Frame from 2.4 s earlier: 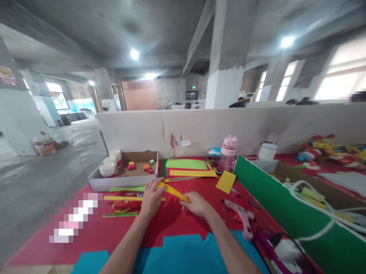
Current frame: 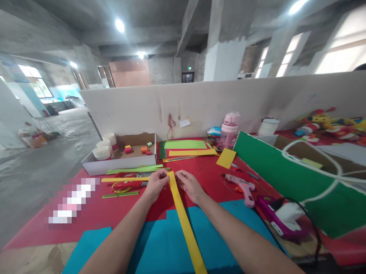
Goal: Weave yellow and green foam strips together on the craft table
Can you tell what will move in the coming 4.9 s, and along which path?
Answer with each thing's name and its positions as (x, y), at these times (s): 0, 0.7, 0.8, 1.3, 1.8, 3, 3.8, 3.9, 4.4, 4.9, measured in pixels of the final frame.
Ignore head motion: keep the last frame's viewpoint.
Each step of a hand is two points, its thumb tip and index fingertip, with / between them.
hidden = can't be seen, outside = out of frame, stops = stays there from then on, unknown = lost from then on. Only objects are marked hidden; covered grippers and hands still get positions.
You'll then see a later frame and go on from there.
wide yellow strip: (184, 218) (184, 221) (184, 222) (183, 223) (187, 220) (184, 221) (181, 219) (181, 216) (188, 208) (186, 214)
left hand: (172, 177)/(169, 178) (174, 179)/(171, 180) (174, 179)/(171, 181) (175, 179)/(172, 180) (173, 172)/(172, 178) (171, 172)/(168, 177) (168, 170)/(163, 174) (163, 166)/(163, 169) (169, 176)/(167, 178) (168, 175)/(166, 178)
right hand: (176, 173)/(174, 176) (175, 176)/(175, 177) (175, 176)/(175, 178) (174, 176)/(175, 178) (175, 175)/(176, 178) (172, 179)/(172, 182) (168, 180)/(169, 186) (170, 178)/(171, 185) (172, 175)/(167, 184) (169, 182)/(169, 184)

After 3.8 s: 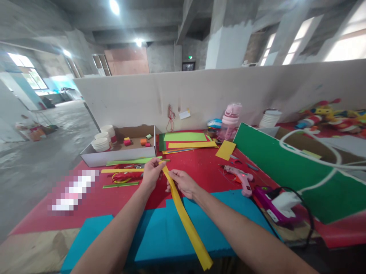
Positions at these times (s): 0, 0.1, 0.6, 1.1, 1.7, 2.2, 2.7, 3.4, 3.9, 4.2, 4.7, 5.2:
wide yellow strip: (180, 207) (180, 205) (187, 197) (184, 203) (190, 204) (192, 206) (183, 198) (173, 185) (160, 173) (148, 164) (157, 145) (182, 172)
left hand: (167, 161)/(162, 165) (162, 157)/(162, 160) (169, 166)/(167, 169) (168, 166)/(166, 169) (167, 163)/(164, 167) (166, 162)/(166, 168) (169, 165)/(166, 171) (159, 159)/(154, 165) (143, 153)/(140, 159) (129, 151)/(126, 158) (140, 151)/(138, 153) (164, 162)/(168, 161)
right hand: (168, 170)/(168, 176) (169, 169)/(170, 176) (172, 166)/(166, 175) (168, 173)/(168, 174) (166, 173)/(167, 177) (167, 171)/(167, 176) (166, 172)/(166, 177) (164, 178)/(164, 185) (163, 181)/(165, 189) (168, 180)/(168, 186) (200, 150)/(196, 156) (180, 163)/(175, 169)

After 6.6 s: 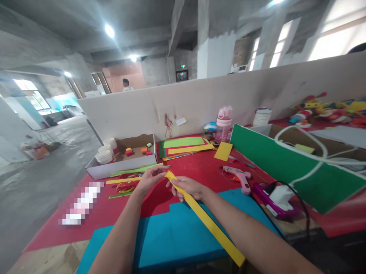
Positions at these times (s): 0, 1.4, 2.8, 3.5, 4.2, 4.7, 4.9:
wide yellow strip: (196, 208) (197, 214) (192, 214) (189, 212) (183, 206) (185, 203) (180, 201)
left hand: (166, 173)/(168, 168) (170, 178)/(166, 180) (169, 174)/(167, 178) (169, 173)/(166, 177) (169, 173)/(167, 176) (170, 175)/(169, 179) (169, 173)/(166, 177)

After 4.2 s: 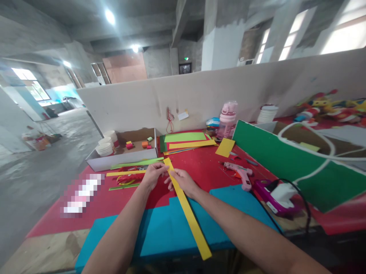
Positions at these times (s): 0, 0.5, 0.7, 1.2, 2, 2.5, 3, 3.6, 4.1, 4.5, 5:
wide yellow strip: (183, 200) (185, 197) (180, 195) (182, 192) (171, 182) (161, 174) (151, 168) (167, 150) (169, 155) (185, 160) (176, 162)
left hand: (170, 167)/(167, 170) (171, 169)/(169, 173) (169, 167)/(167, 171) (169, 165)/(166, 169) (157, 161)/(154, 165) (144, 157)/(141, 161) (132, 156)/(129, 161) (147, 155)/(146, 158) (160, 160)/(159, 160) (168, 164)/(166, 165) (168, 163)/(166, 175)
right hand: (168, 170)/(167, 175) (169, 171)/(168, 177) (166, 175)/(168, 176) (167, 172)/(170, 177) (165, 180)/(166, 182) (164, 183)/(166, 187) (168, 182)/(171, 186) (204, 147)/(199, 155) (181, 162)/(181, 163) (181, 159)/(181, 170) (178, 161)/(180, 173)

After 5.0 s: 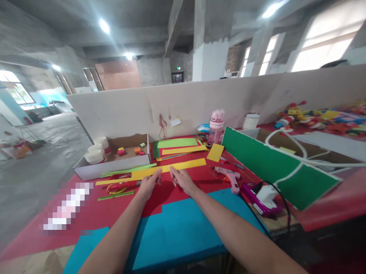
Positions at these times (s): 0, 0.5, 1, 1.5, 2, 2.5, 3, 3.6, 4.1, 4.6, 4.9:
wide yellow strip: (169, 168) (159, 165) (166, 166) (173, 174) (180, 170) (181, 169) (172, 174) (160, 165) (164, 167) (168, 183) (168, 183)
right hand: (170, 167)/(172, 178) (185, 156)/(186, 167) (169, 171)/(172, 178) (167, 171)/(170, 182) (173, 167)/(176, 178) (175, 166)/(177, 176) (168, 171)/(171, 183) (184, 160)/(187, 169) (189, 164)/(193, 172) (194, 166)/(198, 174) (172, 183)/(170, 182)

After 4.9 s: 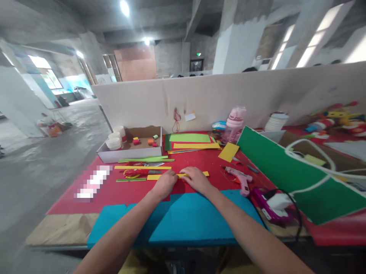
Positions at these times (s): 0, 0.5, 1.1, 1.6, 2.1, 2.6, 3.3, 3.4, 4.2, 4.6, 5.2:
wide yellow strip: (178, 176) (178, 178) (179, 181) (180, 181) (179, 182) (181, 180) (181, 180) (181, 180) (187, 178) stops
left hand: (178, 180)/(178, 181) (176, 180)/(175, 182) (173, 179)/(174, 182) (173, 180)/(174, 183) (174, 182)/(174, 184) (177, 186)/(178, 185) (153, 201)/(155, 187) (153, 201)/(155, 187) (159, 194)/(161, 182) (137, 174)/(142, 170) (136, 181)/(137, 173)
right hand: (182, 177)/(180, 175) (182, 179)/(182, 180) (183, 179)/(185, 180) (183, 180)/(185, 180) (182, 184)/(182, 182) (175, 194)/(173, 176) (162, 200)/(159, 185) (169, 199)/(166, 184) (180, 188)/(178, 177) (173, 193)/(172, 178) (170, 185)/(171, 173)

